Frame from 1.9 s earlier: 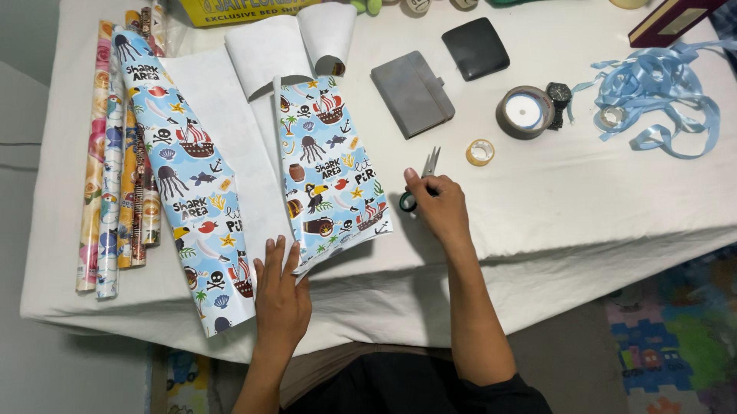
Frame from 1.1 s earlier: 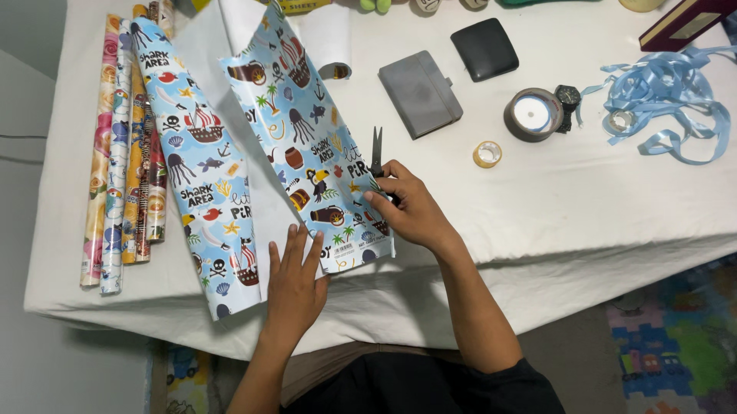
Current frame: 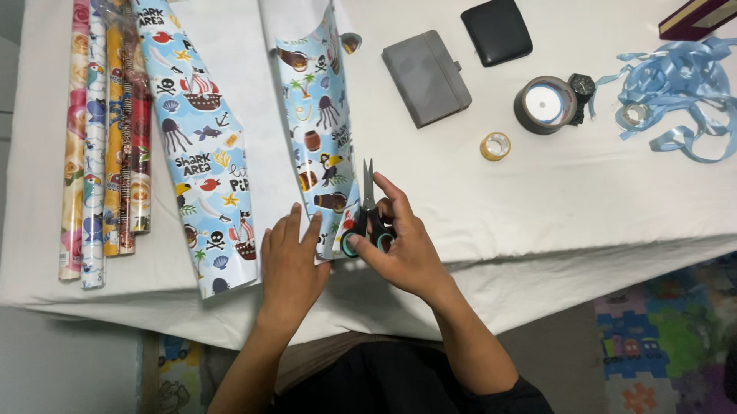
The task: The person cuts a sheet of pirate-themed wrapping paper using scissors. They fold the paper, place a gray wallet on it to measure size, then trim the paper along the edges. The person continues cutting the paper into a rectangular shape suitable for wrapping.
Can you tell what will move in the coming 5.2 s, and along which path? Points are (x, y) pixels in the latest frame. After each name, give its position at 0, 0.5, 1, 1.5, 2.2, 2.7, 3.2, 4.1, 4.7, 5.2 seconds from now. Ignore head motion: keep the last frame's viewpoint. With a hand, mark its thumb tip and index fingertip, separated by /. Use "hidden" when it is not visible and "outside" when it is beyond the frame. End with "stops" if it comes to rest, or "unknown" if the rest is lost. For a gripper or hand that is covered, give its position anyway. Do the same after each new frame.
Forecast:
black and teal scissors: (368, 212) (372, 211) (347, 229) (350, 227) (345, 218) (328, 227) (330, 240) (334, 251) (332, 272) (332, 278)
pirate-themed wrapping paper sheet: (267, 136) (243, 135) (248, 129) (238, 135) (188, 150) (215, 140) (214, 136) (214, 132) (221, 137) (225, 142)
left hand: (325, 264)/(315, 213) (338, 234)/(303, 195) (317, 237)/(298, 189) (297, 245)/(294, 216) (289, 237)/(280, 199) (293, 250)/(288, 225) (308, 236)/(304, 228) (306, 230)/(304, 224) (302, 234)/(302, 230) (306, 247)/(305, 248)
right hand: (351, 240)/(376, 173) (360, 228)/(364, 198) (342, 241)/(340, 232) (350, 238)/(339, 224) (339, 235)/(338, 192) (343, 236)/(320, 220) (345, 244)/(322, 243) (352, 270)/(330, 250) (350, 290)/(338, 282) (342, 290)/(335, 285)

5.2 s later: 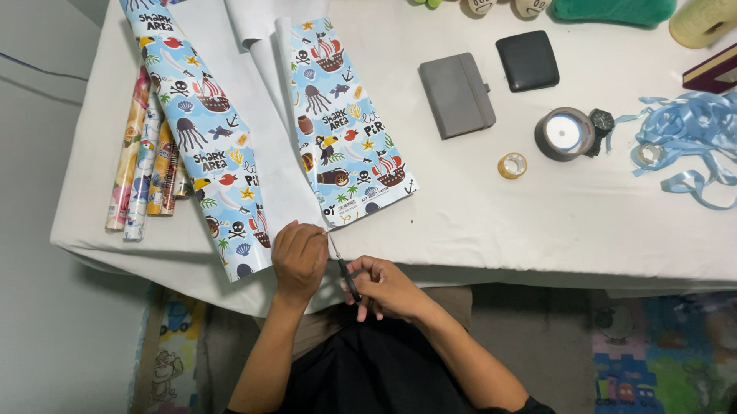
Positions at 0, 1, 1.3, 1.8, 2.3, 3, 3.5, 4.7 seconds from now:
black and teal scissors: (343, 268) (363, 261) (379, 237) (408, 180) (405, 177) (416, 168) stops
left hand: (324, 235)/(324, 236) (324, 238)/(326, 226) (327, 237)/(327, 226) (334, 239)/(329, 229) (340, 239)/(328, 227) (338, 241)/(329, 222) (338, 235)/(326, 218) (335, 241)/(328, 225)
right hand: (352, 281)/(345, 276) (373, 287)/(365, 266) (387, 264)/(378, 241) (402, 204)/(420, 175) (402, 196)/(421, 166) (408, 195)/(435, 162) (415, 193)/(440, 159) (415, 193)/(442, 158)

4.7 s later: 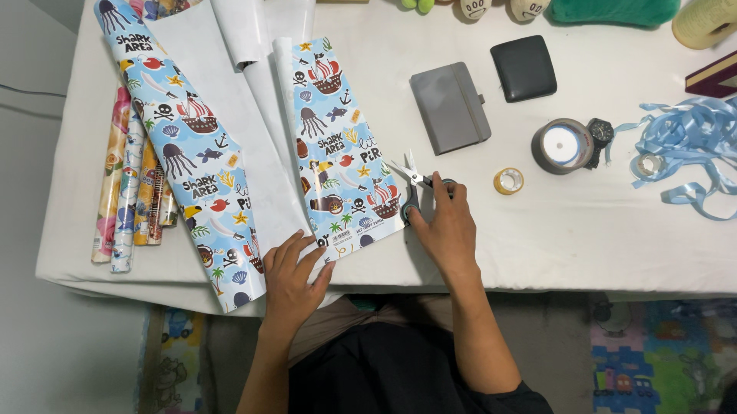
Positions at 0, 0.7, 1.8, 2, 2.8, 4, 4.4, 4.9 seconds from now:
black and teal scissors: (416, 184) (419, 183) (352, 287) (352, 287) (376, 259) (444, 181) (485, 179) (496, 203)
pirate-themed wrapping paper sheet: (261, 149) (261, 149) (263, 150) (264, 151) (264, 152) (276, 157) (300, 153) (300, 158)
left hand: (330, 265)/(322, 249) (330, 266)/(320, 251) (324, 259)/(322, 253) (325, 260)/(324, 254) (326, 263)/(324, 252) (346, 263)/(332, 228) (354, 262)/(337, 228) (412, 249)/(410, 209)
right hand: (411, 211)/(439, 174) (414, 212)/(442, 176) (360, 303)/(358, 301) (361, 300)/(355, 296) (368, 290)/(377, 264) (420, 190)/(446, 179) (465, 187)/(488, 179) (477, 198)/(501, 189)

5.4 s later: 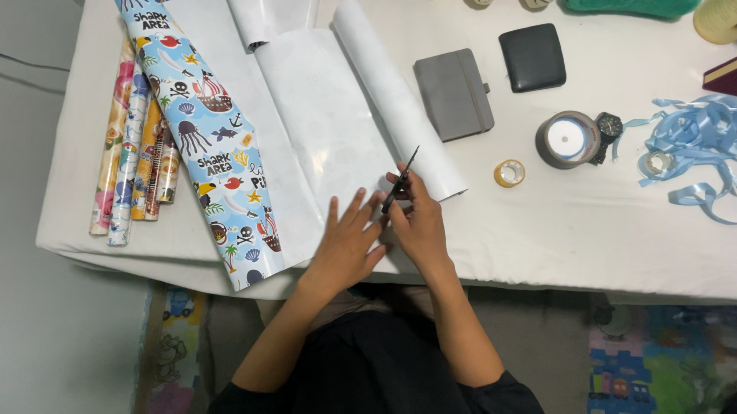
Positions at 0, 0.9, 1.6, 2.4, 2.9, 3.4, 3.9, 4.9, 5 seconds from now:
black and teal scissors: (400, 183) (349, 279) (348, 271) (346, 269) (346, 267) (354, 274) (352, 274) (346, 258) (343, 256)
pirate-themed wrapping paper sheet: (297, 133) (291, 130) (296, 129) (297, 128) (300, 129) (313, 136) stops
left hand: (385, 248)/(386, 211) (321, 245)/(321, 235) (325, 248)/(326, 240) (318, 248)/(324, 240) (316, 249)/(324, 241) (320, 249)/(324, 243) (325, 252)/(324, 246) stops
right hand: (390, 200)/(400, 164) (342, 293)/(351, 303) (342, 287)/(346, 295) (341, 290)/(343, 291) (338, 285)/(341, 286) (347, 287)/(346, 294) (348, 289)/(353, 300) (335, 270)/(344, 286) (334, 268)/(342, 283)

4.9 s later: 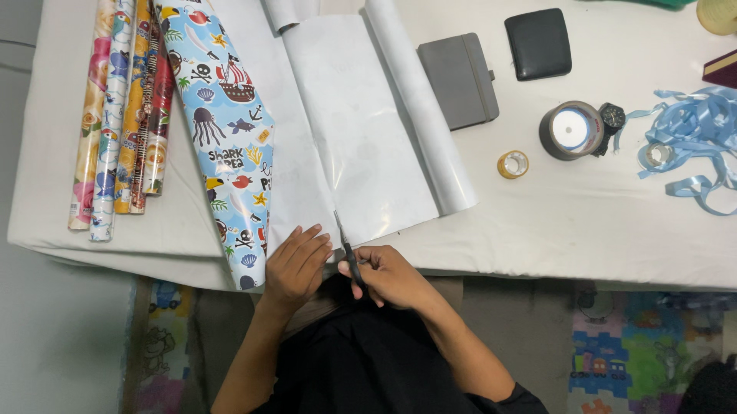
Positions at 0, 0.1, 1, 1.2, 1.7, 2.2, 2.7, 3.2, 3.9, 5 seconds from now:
black and teal scissors: (349, 252) (347, 250) (345, 248) (345, 248) (349, 254) (345, 246) (341, 244) (344, 245) (340, 240) (336, 235)
pirate-themed wrapping paper sheet: (313, 129) (313, 127) (313, 125) (314, 125) (320, 128) (316, 129) (313, 127) (312, 127) (309, 126) (299, 122)
right hand: (339, 264)/(348, 280) (338, 262)/(345, 277) (338, 262)/(339, 273) (336, 261)/(340, 272) (339, 272)/(353, 285) (335, 256)/(348, 276) (330, 254)/(342, 272) (334, 257)/(346, 274) (331, 247)/(338, 266) (326, 242)/(335, 259)

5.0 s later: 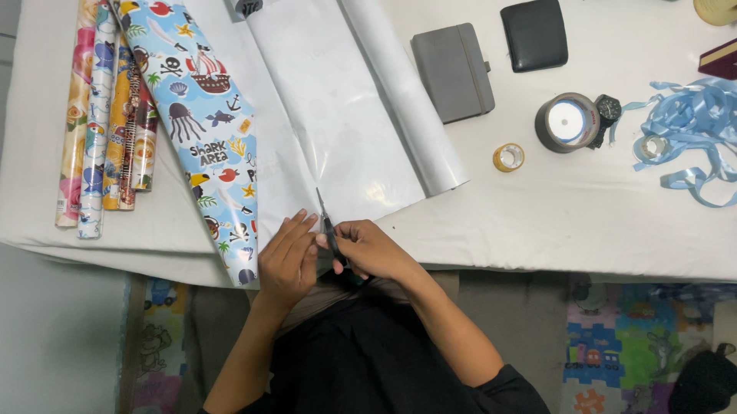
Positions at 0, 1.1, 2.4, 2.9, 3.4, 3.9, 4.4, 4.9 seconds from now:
black and teal scissors: (329, 230) (327, 229) (323, 224) (322, 222) (320, 221) (323, 220) (316, 212) (322, 212)
left hand: (310, 238)/(313, 231) (301, 171)/(284, 144) stops
right hand: (319, 237)/(329, 254) (316, 242)/(328, 255) (312, 238)/(318, 246) (310, 236)/(323, 248) (310, 235)/(319, 245) (310, 233)/(323, 246) (305, 224)/(315, 239) (310, 223)/(318, 234)

